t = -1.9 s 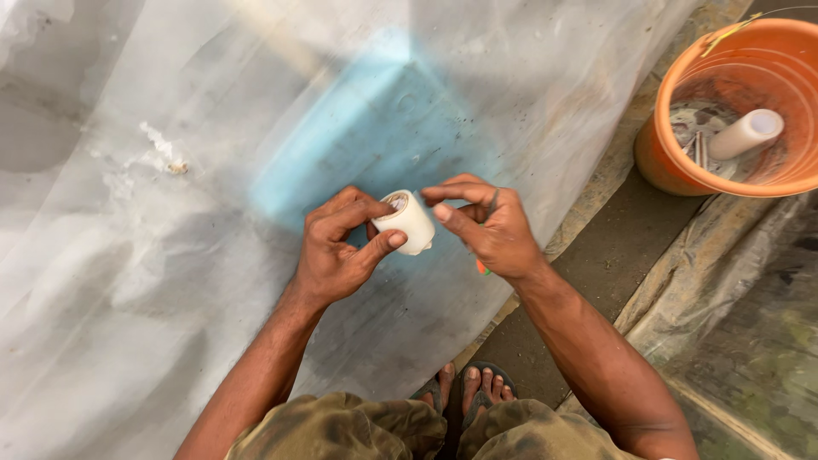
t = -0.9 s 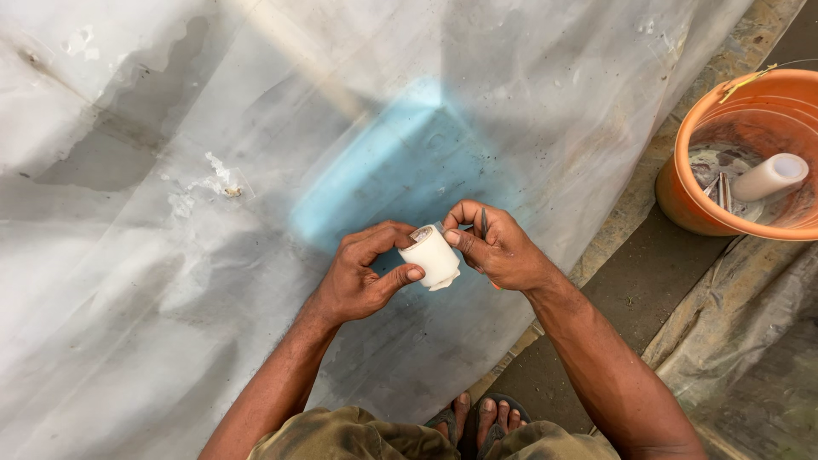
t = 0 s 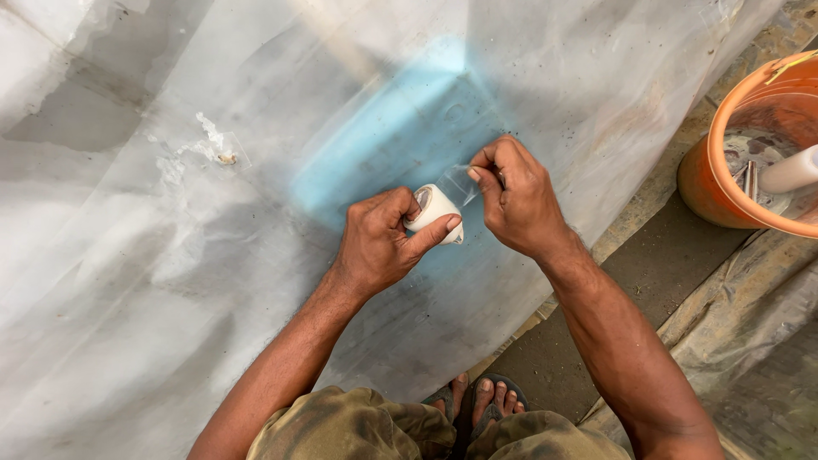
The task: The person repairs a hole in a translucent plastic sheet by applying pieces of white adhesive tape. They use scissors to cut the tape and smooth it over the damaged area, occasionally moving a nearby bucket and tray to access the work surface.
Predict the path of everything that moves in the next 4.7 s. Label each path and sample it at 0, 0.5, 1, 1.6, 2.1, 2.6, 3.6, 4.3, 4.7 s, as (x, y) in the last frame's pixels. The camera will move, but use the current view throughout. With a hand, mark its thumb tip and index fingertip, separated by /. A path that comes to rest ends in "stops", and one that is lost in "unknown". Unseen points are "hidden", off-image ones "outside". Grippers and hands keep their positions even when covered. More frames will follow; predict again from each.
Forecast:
small green-handled scissors: (501, 187) (503, 179) (498, 184) (500, 183) (514, 178) (513, 178) (519, 167) (528, 149) (534, 147)
right hand: (474, 169)/(483, 172) (467, 161)/(478, 166) (465, 158)/(474, 162) (463, 162)/(476, 156) (464, 154)/(485, 158) (462, 157)/(493, 159) (458, 166)/(498, 153) (453, 165)/(507, 140) (457, 163)/(510, 143)

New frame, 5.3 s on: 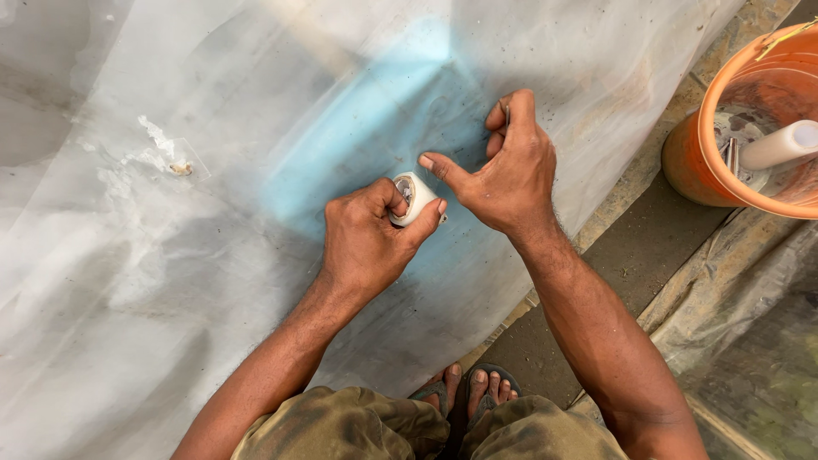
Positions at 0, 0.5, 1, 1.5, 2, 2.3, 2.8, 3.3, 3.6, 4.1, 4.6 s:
small green-handled scissors: (506, 125) (504, 146) (517, 141) (548, 303) (537, 305) (526, 276) (496, 239) (485, 225) (482, 223) (480, 220) (474, 213)
right hand: (427, 157)/(490, 125) (436, 168)/(488, 127) (457, 167)/(497, 129) (541, 288)/(537, 257) (511, 304)/(505, 271) (503, 290)/(490, 260) (502, 268)/(477, 235) (497, 258)/(469, 225) (494, 256)/(466, 224) (490, 252)/(467, 222) (483, 245)/(460, 214)

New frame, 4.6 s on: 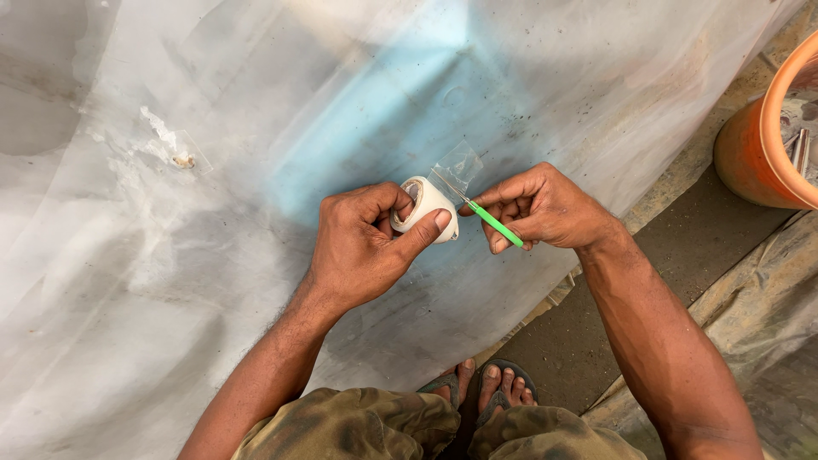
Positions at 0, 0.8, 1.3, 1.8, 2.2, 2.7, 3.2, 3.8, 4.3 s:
white adhesive tape roll: (426, 210) (418, 228) (417, 225) (418, 227) (410, 221) (405, 222) (411, 224) (415, 227) (412, 220)
small green-handled scissors: (482, 212) (580, 200) (525, 158) (535, 126) (525, 136) (532, 154) (516, 187) (544, 136) (529, 169)
left hand: (440, 218)/(406, 232) (428, 240)/(398, 244) (431, 242)/(399, 244) (433, 242)/(397, 245) (426, 240)/(397, 243) (421, 236)/(390, 239) (427, 235)/(396, 238) (430, 240)/(397, 244) (428, 232)/(401, 232)
right hand: (490, 246)/(468, 212) (517, 182)/(535, 185) (460, 151)/(490, 173) (446, 148)/(492, 158) (441, 153)/(493, 164) (460, 167)/(494, 181) (465, 153)/(497, 146) (477, 125)/(516, 146) (486, 160)/(520, 178)

